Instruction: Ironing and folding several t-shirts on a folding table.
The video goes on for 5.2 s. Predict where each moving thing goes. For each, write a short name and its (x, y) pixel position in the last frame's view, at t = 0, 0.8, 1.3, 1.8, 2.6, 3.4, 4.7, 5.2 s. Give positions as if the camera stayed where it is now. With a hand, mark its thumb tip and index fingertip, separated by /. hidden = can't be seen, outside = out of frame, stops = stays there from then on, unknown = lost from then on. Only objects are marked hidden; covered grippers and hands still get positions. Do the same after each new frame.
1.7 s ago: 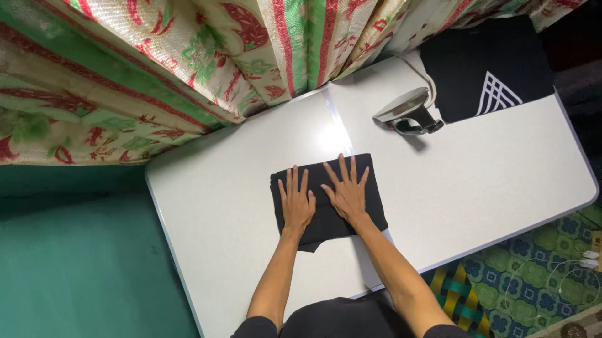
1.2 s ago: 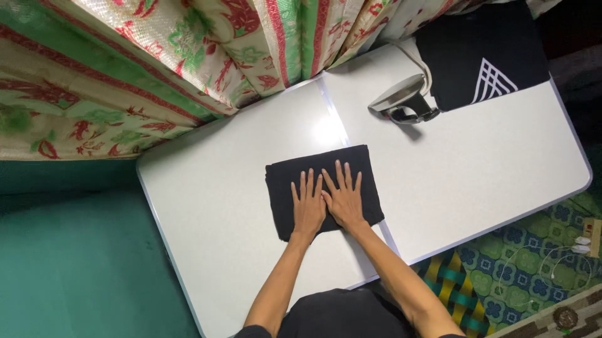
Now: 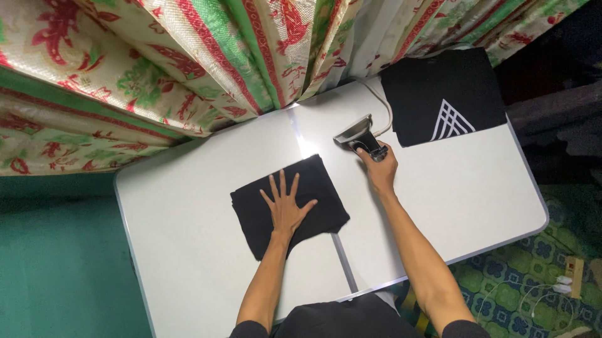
corded clothes iron: (360, 139) (303, 187) (307, 197) (329, 181) (331, 163) (330, 166) (288, 228) (283, 214)
left hand: (318, 203)/(297, 174) (267, 227)/(250, 216) (268, 230)/(251, 219) (263, 219)/(255, 206) (277, 198)/(249, 183) (286, 186)/(272, 171) (270, 246)/(265, 248) (272, 245)/(264, 249)
right hand: (360, 148)/(375, 143) (310, 192)/(311, 185) (307, 206)/(312, 195) (326, 186)/(337, 178) (323, 158)/(340, 160) (325, 165)/(337, 163) (294, 241)/(290, 224) (282, 226)/(288, 209)

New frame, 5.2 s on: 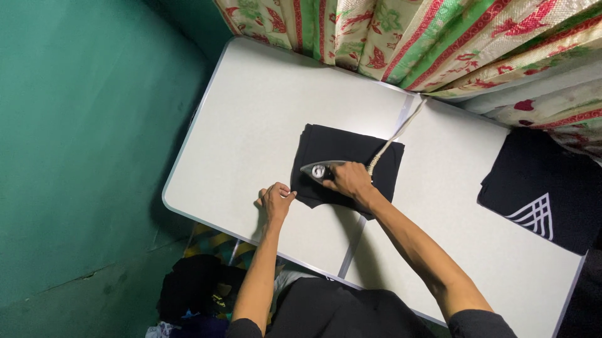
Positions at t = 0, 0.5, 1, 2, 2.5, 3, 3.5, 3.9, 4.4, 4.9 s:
corded clothes iron: (331, 175) (339, 150) (360, 135) (364, 146) (412, 161) (374, 155) (368, 169) (406, 183) (377, 180) (379, 178)
left hand: (294, 194)/(287, 192) (301, 189)/(296, 183) (323, 173)/(306, 149) (326, 147)/(334, 126) (325, 138)/(317, 118) (335, 149)/(338, 129) (345, 171)/(343, 149) (323, 170)/(313, 148) (345, 178)/(332, 156) (302, 185)/(289, 174)
right hand: (323, 183)/(336, 174) (331, 148)/(343, 145) (353, 129)/(367, 130) (361, 143)/(373, 142) (411, 149)/(418, 161) (372, 152)/(383, 158) (366, 170)/(375, 174) (400, 183)/(410, 184) (370, 189)/(378, 183) (376, 190)/(390, 183)

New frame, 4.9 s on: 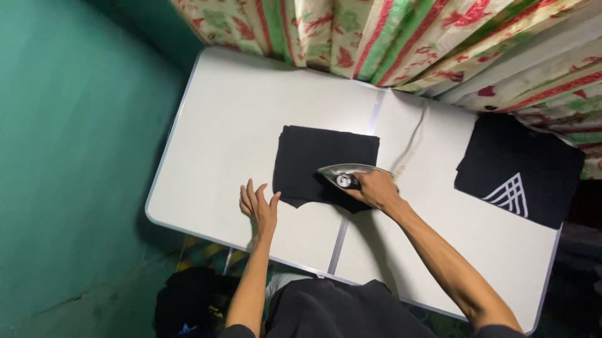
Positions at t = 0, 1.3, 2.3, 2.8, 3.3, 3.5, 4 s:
corded clothes iron: (353, 180) (301, 188) (315, 139) (370, 145) (359, 148) (388, 159) (336, 169)
left hand: (278, 194)/(264, 184) (273, 202)/(246, 193) (281, 192)/(262, 171) (306, 160)/(295, 137) (321, 146)/(313, 124) (301, 140)/(295, 120) (314, 169)/(311, 146)
right hand: (350, 192)/(364, 184) (296, 198)/(306, 188) (308, 137)/(323, 132) (366, 140)/(379, 143) (356, 145)/(369, 149) (385, 151)/(396, 160) (330, 167)/(342, 169)

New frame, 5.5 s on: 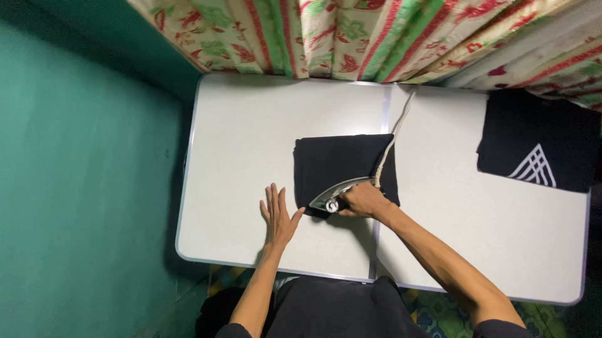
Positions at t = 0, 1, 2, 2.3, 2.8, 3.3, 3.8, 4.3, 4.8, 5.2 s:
corded clothes iron: (342, 196) (332, 166) (350, 154) (398, 155) (375, 164) (348, 182) (390, 189) (372, 187) (364, 156) (400, 153)
left hand: (303, 210)/(281, 188) (301, 214)/(267, 184) (328, 164)/(316, 141) (325, 159)/(313, 139) (322, 156)/(312, 134) (329, 179)/(324, 158) (307, 182)/(295, 161) (333, 183)/(324, 161) (338, 153)/(332, 133) (317, 145)/(311, 127)
right hand: (340, 214)/(348, 199) (323, 175)/(337, 169) (344, 153)/(357, 148) (396, 144)/(409, 151) (374, 163)/(383, 163) (344, 184)/(354, 183) (389, 185)/(400, 188) (370, 189)/(379, 185) (364, 156)/(373, 155) (401, 144)/(410, 149)

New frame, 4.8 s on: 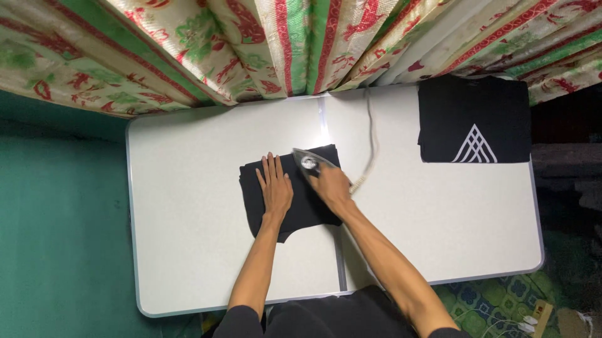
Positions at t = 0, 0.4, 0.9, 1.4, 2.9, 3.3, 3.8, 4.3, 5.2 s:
folded black t-shirt with gold emblem: (293, 192) (293, 192) (293, 192) (293, 192) (300, 189) (281, 139) (286, 169) (289, 187) (289, 187)
corded clothes iron: (315, 171) (350, 159) (390, 104) (396, 106) (397, 141) stops
left hand: (286, 175)/(276, 157) (264, 172)/(254, 155) (276, 156)/(273, 147) (271, 164)/(267, 153) (247, 162)/(246, 154) (221, 138)/(217, 133) (246, 212)/(245, 208) (283, 206)/(277, 189) (265, 189)/(252, 169)
right hand: (310, 174)/(320, 170) (344, 154)/(354, 157) (386, 104)/(396, 117) (386, 116)/(392, 123) (338, 141)/(331, 141) (345, 113)/(332, 104) (339, 197)/(333, 189) (287, 209)/(287, 189) (313, 178)/(313, 153)

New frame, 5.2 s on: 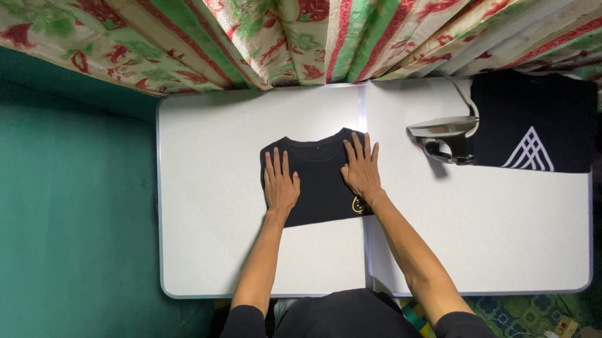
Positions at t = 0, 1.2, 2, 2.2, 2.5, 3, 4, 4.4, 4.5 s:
corded clothes iron: (444, 138) (444, 138) (447, 128) (423, 135) (331, 186) (296, 211) (297, 206) (331, 188) (319, 189)
left hand: (295, 174)/(283, 152) (288, 188)/(271, 170) (340, 195)/(330, 172) (301, 201)/(292, 181) (264, 212)/(252, 199) (274, 225)/(270, 222) (276, 224)/(272, 229) (276, 219)/(270, 212) (283, 203)/(280, 187)
right hand: (345, 166)/(347, 140) (391, 183)/(406, 166) (441, 137)/(446, 149) (416, 145)/(427, 148) (335, 188)/(338, 181) (297, 219)/(304, 207) (296, 215)/(305, 204) (324, 187)/(336, 184) (318, 194)/(330, 189)

